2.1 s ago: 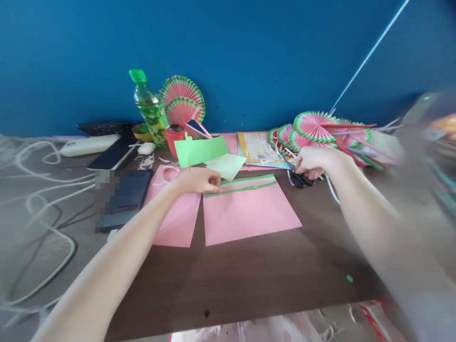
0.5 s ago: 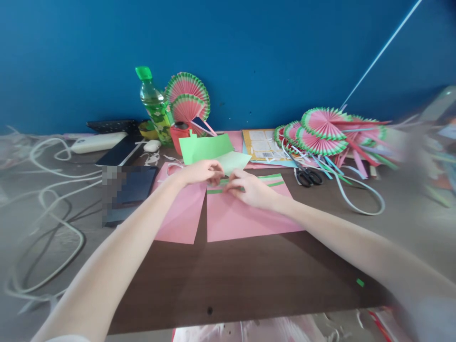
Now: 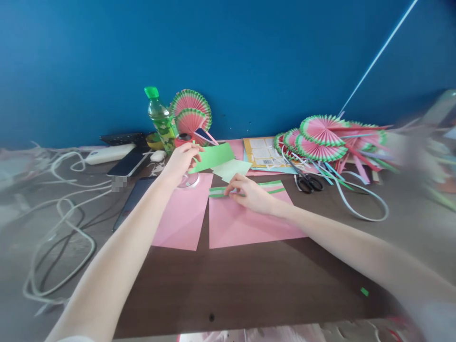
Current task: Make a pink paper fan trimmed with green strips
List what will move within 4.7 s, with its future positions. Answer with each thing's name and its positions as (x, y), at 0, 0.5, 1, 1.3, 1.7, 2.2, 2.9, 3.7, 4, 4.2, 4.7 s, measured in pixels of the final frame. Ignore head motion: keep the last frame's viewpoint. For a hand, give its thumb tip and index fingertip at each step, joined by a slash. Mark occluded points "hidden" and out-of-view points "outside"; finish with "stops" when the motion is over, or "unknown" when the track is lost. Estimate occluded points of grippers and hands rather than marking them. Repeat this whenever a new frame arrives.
white tape roll: (188, 180) (187, 182) (191, 180) (191, 182) (217, 182) (227, 173) (232, 177) (204, 179) (197, 184) hidden hidden
bright green paper sheet: (212, 157) (209, 156) (209, 156) (212, 159) (226, 157) (224, 154) (221, 157) (219, 159) (215, 165) stops
left hand: (199, 153)/(203, 153) (195, 179)/(194, 182) (192, 187)/(190, 187) (199, 182)/(199, 186) (222, 181)/(224, 181) (229, 180)/(240, 173) (233, 181)/(237, 188) (207, 183)/(205, 189) (206, 177)/(205, 179) (219, 190)/(220, 191) (219, 196)/(213, 200)
right hand: (233, 195)/(225, 198) (237, 196)/(228, 199) (237, 197)/(230, 195) (240, 187)/(233, 185) (239, 185)/(231, 171) (243, 179)/(232, 166) (240, 178)/(241, 182) (238, 190)/(234, 184) (237, 196)/(234, 187) stops

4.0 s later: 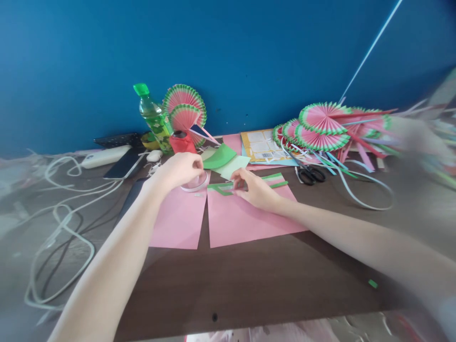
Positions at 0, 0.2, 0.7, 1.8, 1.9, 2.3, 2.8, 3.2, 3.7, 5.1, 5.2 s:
left hand: (203, 174)/(202, 176) (217, 187)/(218, 187) (218, 193)/(212, 197) (218, 195)/(213, 200) (217, 194)/(213, 199) (218, 186)/(212, 193) (225, 195)/(216, 199) (223, 195)/(216, 199) (223, 195)/(217, 199) (219, 194)/(220, 193) (219, 195)/(222, 193)
right hand: (236, 192)/(232, 182) (237, 192)/(232, 182) (238, 192)/(233, 182) (238, 192)/(234, 181) (237, 192)/(234, 181) (238, 192)/(234, 181) (237, 193)/(234, 180) (237, 186)/(236, 179) (228, 184)/(228, 187) (230, 189)/(228, 192) (230, 188)/(227, 191)

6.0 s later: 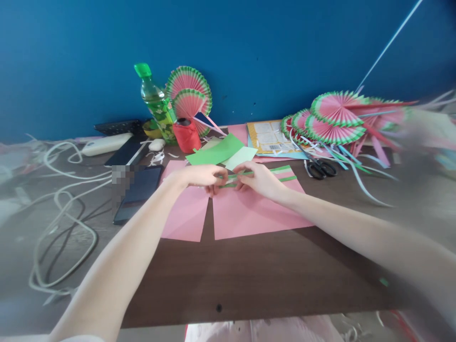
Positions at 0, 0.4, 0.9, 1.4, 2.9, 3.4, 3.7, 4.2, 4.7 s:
white tape roll: hidden hidden hidden hidden hidden hidden hidden (204, 175) (180, 161)
left hand: (224, 185)/(224, 186) (226, 183)/(225, 187) (227, 184)/(226, 189) (226, 186)/(223, 189) (227, 187)/(220, 189) (221, 189)/(221, 184) (209, 178)/(213, 173) (198, 181)/(198, 180) (189, 159)/(186, 161)
right hand: (238, 177)/(234, 173) (239, 178)/(236, 173) (240, 178)/(236, 173) (241, 179)/(236, 173) (243, 186)/(235, 190) (244, 186)/(236, 189) (244, 186)/(236, 188) (242, 181)/(233, 185) (243, 179)/(235, 182)

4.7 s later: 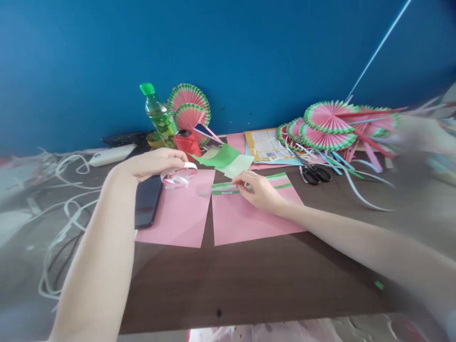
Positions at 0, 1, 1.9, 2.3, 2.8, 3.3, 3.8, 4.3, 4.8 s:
white tape roll: (182, 171) (228, 169) (232, 168) (232, 169) (224, 165) (224, 165) (236, 169) stops
left hand: (190, 168)/(188, 170) (244, 179)/(244, 174) (239, 177)/(236, 172) (238, 176)/(236, 173) (239, 177)/(232, 187) (238, 177)/(232, 187) (243, 175)/(240, 183) stops
right hand: (242, 186)/(234, 189) (243, 179)/(231, 167) (244, 166)/(244, 170) (243, 167)/(244, 170) (244, 172)/(246, 175) (243, 173)/(245, 176) (244, 172)/(246, 171) (246, 174)/(247, 175) (247, 176)/(245, 177)

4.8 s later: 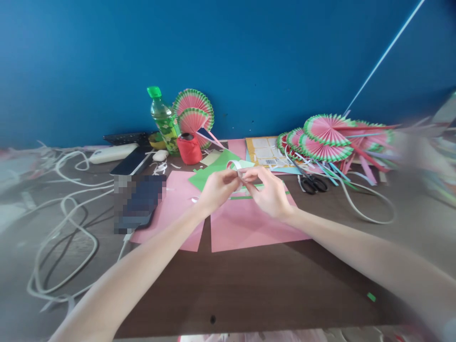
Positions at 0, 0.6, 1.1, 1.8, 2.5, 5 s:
white tape roll: (235, 171) (235, 170) (238, 171) (239, 175) (235, 175) (185, 181)
left hand: (240, 181)/(240, 188) (241, 180)/(244, 181) (242, 180)/(244, 181) (243, 178)/(243, 187) (240, 173)/(238, 181) (216, 195)/(216, 197)
right hand: (247, 182)/(246, 183) (246, 180)/(247, 180) (248, 176)/(248, 173) (247, 176)/(249, 171) (244, 175)/(251, 170) (242, 197)/(233, 202)

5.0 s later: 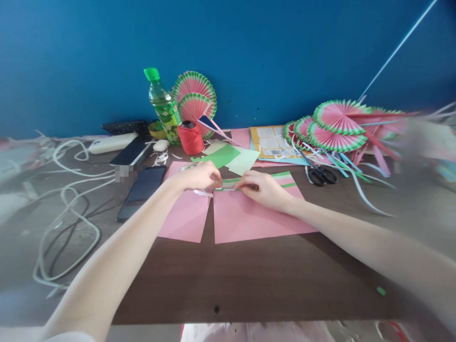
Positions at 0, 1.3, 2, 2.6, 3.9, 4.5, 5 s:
white tape roll: (187, 171) (187, 171) (187, 171) (187, 171) (223, 168) (228, 175) (237, 169)
right hand: (246, 188)/(236, 193) (247, 188)/(237, 194) (247, 189)/(237, 194) (246, 188)/(237, 194) (253, 174)/(244, 161) (246, 173)/(238, 170) (252, 165)/(248, 153)

